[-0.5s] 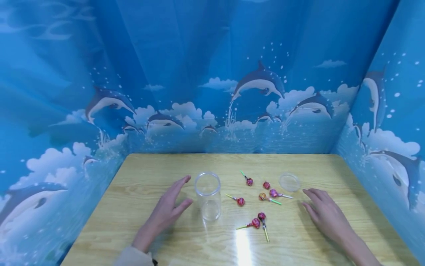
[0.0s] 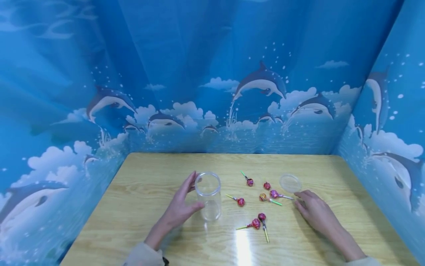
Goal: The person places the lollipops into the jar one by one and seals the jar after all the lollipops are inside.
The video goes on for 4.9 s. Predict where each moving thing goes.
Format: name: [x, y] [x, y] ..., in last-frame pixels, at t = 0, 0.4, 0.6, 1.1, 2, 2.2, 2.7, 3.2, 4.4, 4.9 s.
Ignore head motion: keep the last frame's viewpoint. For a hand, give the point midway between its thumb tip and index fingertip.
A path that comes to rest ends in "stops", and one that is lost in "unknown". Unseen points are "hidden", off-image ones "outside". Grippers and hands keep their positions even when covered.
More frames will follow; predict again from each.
pink-purple lollipop with white stick: [276, 194] [276, 194] [276, 195] [276, 195] [276, 187] [275, 184] [265, 184] [247, 176] [209, 182] [216, 187]
left hand: [200, 186] [205, 187] [207, 188] [210, 190] stops
right hand: [295, 199] [290, 200] [289, 200] [287, 201] [287, 198] [287, 195] [280, 188] [262, 177] [225, 174] [214, 175]

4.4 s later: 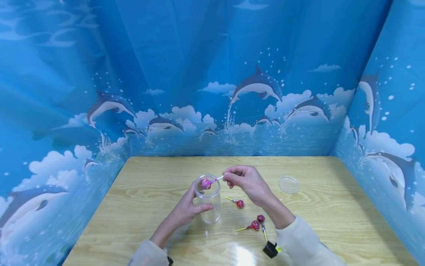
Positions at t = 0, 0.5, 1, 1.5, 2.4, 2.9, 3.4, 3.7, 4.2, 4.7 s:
pink-purple lollipop with white stick: [208, 183] [215, 189] [211, 201] [208, 214] stops
orange lollipop with green stick: [263, 200] [263, 200] [263, 200] [263, 200] [263, 200] [263, 200] [264, 200] [264, 200] [266, 202] [267, 191]
right hand: [223, 176] [212, 176] [238, 177] [267, 186] [276, 199] [275, 203] [273, 205] [274, 205] [276, 200] [278, 193]

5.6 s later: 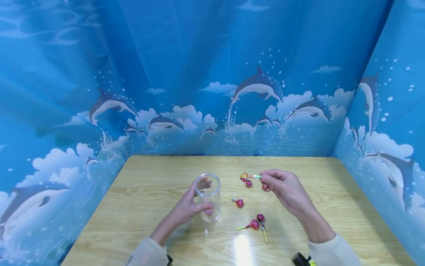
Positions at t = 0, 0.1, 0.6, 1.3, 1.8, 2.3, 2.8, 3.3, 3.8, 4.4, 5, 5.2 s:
orange lollipop with green stick: [246, 177] [243, 176] [227, 176] [212, 181] [213, 190] hidden hidden hidden hidden hidden hidden hidden
right hand: [260, 177] [256, 176] [239, 175] [223, 177] [214, 180] [215, 177] [242, 181] [267, 199] [273, 215] [265, 230] [270, 231] [274, 226]

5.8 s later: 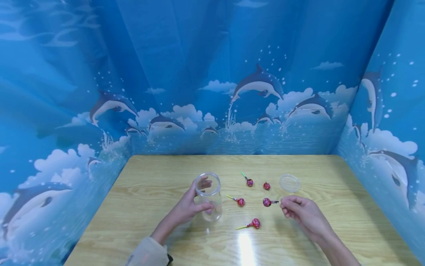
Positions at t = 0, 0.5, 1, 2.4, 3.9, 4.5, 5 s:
dark red lollipop with yellow stick: [269, 202] [261, 186] [241, 179] [211, 179] hidden hidden hidden
right hand: [280, 203] [273, 189] [254, 180] [222, 173] [222, 173] [259, 174] [272, 181]

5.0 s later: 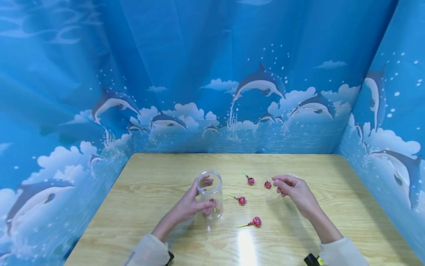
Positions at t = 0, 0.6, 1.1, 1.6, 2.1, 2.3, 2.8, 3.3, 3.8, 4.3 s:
red lollipop with yellow stick: [268, 185] [268, 185] [268, 185] [267, 185] [270, 185] [271, 185] [273, 183] [267, 177] [251, 174] [232, 174]
right hand: [273, 180] [272, 180] [265, 178] [264, 178] [275, 180] [278, 182] [284, 179] [279, 175] [263, 171] [244, 170]

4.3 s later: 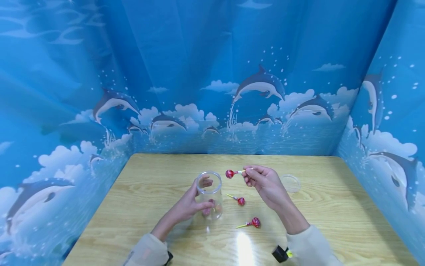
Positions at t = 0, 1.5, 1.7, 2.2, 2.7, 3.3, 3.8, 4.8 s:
red lollipop with yellow stick: [232, 174] [212, 182] [212, 184] hidden hidden hidden hidden hidden
right hand: [243, 170] [213, 172] [210, 173] [226, 168] [255, 175] [265, 198] [258, 219] [258, 215]

